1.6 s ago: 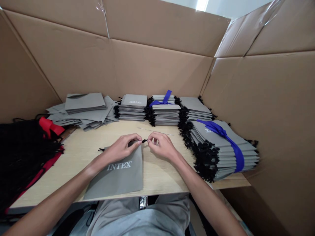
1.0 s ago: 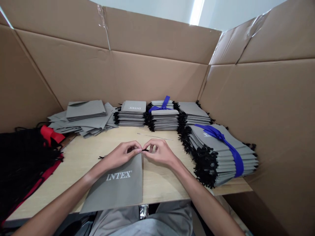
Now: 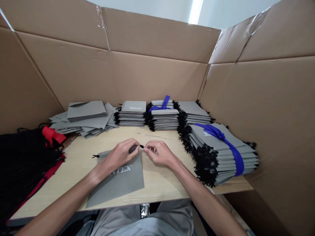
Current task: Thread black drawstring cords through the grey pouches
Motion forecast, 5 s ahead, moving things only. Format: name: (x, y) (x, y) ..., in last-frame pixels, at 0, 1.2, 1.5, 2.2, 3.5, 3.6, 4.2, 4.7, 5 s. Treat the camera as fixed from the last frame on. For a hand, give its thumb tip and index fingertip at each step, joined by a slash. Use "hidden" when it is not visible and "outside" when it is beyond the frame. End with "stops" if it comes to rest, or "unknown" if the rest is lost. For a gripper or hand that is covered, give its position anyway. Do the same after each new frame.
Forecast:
grey INTEX pouch: (120, 176) (123, 179) (121, 179) (124, 178) (125, 175) (126, 175) (135, 153) (130, 136) (128, 136)
left hand: (138, 147)/(140, 149) (140, 148)/(142, 151) (140, 149)/(143, 150) (140, 147)/(141, 150) (137, 142)/(140, 148) (137, 140)/(140, 143) (130, 135)/(130, 136) (126, 140)/(127, 139) (115, 128)/(117, 127)
right hand: (145, 150)/(144, 154) (144, 149)/(143, 151) (144, 147)/(143, 150) (145, 142)/(143, 148) (138, 152)/(138, 151) (138, 152)/(140, 155) (152, 138)/(152, 141) (159, 137)/(157, 136) (163, 136)/(161, 139)

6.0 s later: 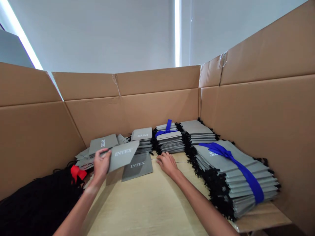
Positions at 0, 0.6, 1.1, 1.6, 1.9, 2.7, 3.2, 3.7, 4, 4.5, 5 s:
grey INTEX pouch: (123, 155) (147, 183) stops
black drawstring cord: hidden hidden hidden hidden (52, 127) (127, 185) (131, 191) (138, 189) stops
thin metal threading tool: (181, 162) (177, 162) (165, 156) (166, 156) (163, 155) (162, 153) (160, 155) (153, 158) (151, 160) stops
left hand: (110, 151)/(108, 150) (134, 169)/(135, 169) (66, 184)/(67, 186) (63, 171)/(62, 173) (46, 116)/(43, 119) (127, 157)/(124, 162) (134, 176)/(133, 172) (147, 160)/(145, 161) (147, 161)/(146, 162) (147, 162)/(147, 161) (144, 159)/(145, 158)
right hand: (157, 161)/(156, 160) (162, 159)/(159, 160) (160, 155)/(160, 156) (162, 154)/(161, 155) (163, 154)/(160, 156) (164, 155)/(162, 154) (160, 157)/(158, 155) (155, 160)/(151, 160) (153, 162)/(150, 162) stops

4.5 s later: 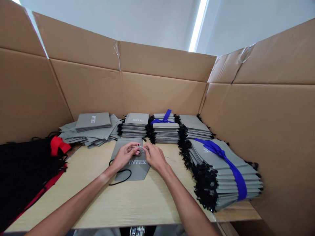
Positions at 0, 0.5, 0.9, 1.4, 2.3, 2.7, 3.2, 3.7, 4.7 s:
grey INTEX pouch: (134, 166) (134, 166) (134, 166) (134, 166) (133, 166) (128, 169) (128, 174) (127, 172) (127, 168)
black drawstring cord: (125, 170) (126, 170) (128, 170) (127, 170) (181, 156) (175, 155) stops
thin metal threading tool: (143, 147) (142, 147) (141, 146) (139, 147) (168, 107) (143, 163) (143, 164) (145, 157) (145, 153)
left hand: (140, 147)/(139, 145) (137, 143)/(137, 142) (140, 146)/(138, 143) (140, 146)/(135, 143) (138, 153)/(143, 149) (135, 153)/(140, 152) (144, 154)/(143, 157) (144, 152)/(146, 150) (144, 152)/(143, 154)
right hand: (144, 149)/(142, 149) (144, 149)/(142, 149) (142, 148)/(140, 150) (136, 149)/(136, 145) (168, 111)/(165, 110) (146, 166)/(143, 164) (144, 167)/(143, 164) (147, 161)/(144, 160) (149, 155)/(146, 153)

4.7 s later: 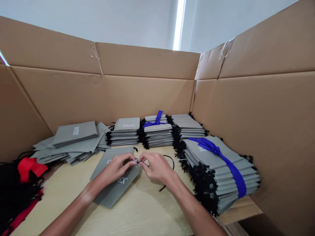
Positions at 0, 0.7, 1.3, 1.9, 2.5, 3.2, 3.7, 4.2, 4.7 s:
grey INTEX pouch: (117, 183) (110, 190) (113, 190) (115, 188) (123, 193) (128, 174) (128, 186) (138, 182) (139, 183)
black drawstring cord: (171, 159) (169, 158) (166, 162) (152, 166) (138, 165) (174, 196) (166, 169) (172, 169) (174, 167)
thin metal threading tool: (137, 161) hidden hidden hidden (102, 167) (114, 145) (124, 147) (128, 148) (130, 149)
left hand: (136, 161)/(135, 163) (135, 161)/(135, 167) (135, 162)/(137, 166) (135, 161)/(135, 165) (142, 164)/(145, 165) (122, 144)/(122, 142) (126, 149)/(129, 151) (10, 176)/outside outside
right hand: (142, 164)/(138, 162) (142, 164)/(136, 165) (143, 162)/(139, 165) (146, 160)/(141, 159) (140, 155)/(139, 165) (150, 147)/(155, 158) (139, 156)/(139, 163) (143, 155)/(143, 160) (143, 155)/(143, 160)

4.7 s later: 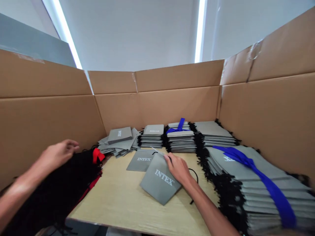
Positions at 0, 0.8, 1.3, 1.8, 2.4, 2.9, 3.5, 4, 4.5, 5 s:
black drawstring cord: (195, 174) (199, 173) (198, 172) (198, 172) (198, 173) (197, 174) (197, 174) (198, 174) (197, 174) (196, 196)
black drawstring cord: hidden (146, 149) (154, 156) (153, 157) (153, 163) (153, 165) (153, 165) (152, 167) (150, 176) (147, 168)
thin metal threading tool: (156, 150) (163, 149) (159, 153) (158, 155) (158, 155) (158, 157) (158, 157) (158, 158) (189, 164) (193, 160)
left hand: (81, 146)/(76, 146) (145, 135)/(145, 135) (154, 151)/(153, 150) (154, 152)/(153, 150) (153, 152)/(154, 152) (152, 152)/(153, 152) (148, 148)/(149, 149) (153, 155)/(151, 149) (158, 166)/(162, 162) (153, 161)/(156, 160)
right hand: (166, 157)/(166, 162) (171, 155)/(171, 160) (168, 158)/(168, 163) (167, 159)/(167, 164) (167, 160)/(168, 165) (166, 161)/(169, 164) (166, 161)/(169, 164) (166, 161)/(169, 165) (162, 165)/(165, 166) (172, 161)/(172, 163)

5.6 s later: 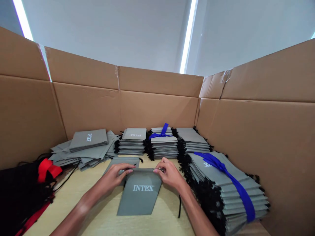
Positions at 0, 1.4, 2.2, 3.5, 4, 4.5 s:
grey INTEX pouch: (141, 191) (110, 178) hidden (110, 216) (106, 212) (106, 212)
black drawstring cord: (180, 206) (153, 180) hidden (150, 180) (163, 170) (144, 180)
black drawstring cord: (66, 180) (67, 180) hidden (97, 203) stops
thin metal threading tool: hidden (158, 159) (160, 150) (154, 149) (161, 145) (160, 152)
left hand: (133, 170)/(136, 169) (110, 157)/(106, 159) unknown
right hand: (154, 171)/(154, 172) (164, 158)/(167, 165) (160, 156)/(156, 165) (166, 162)/(162, 165) (168, 156)/(164, 158) (161, 155)/(156, 158)

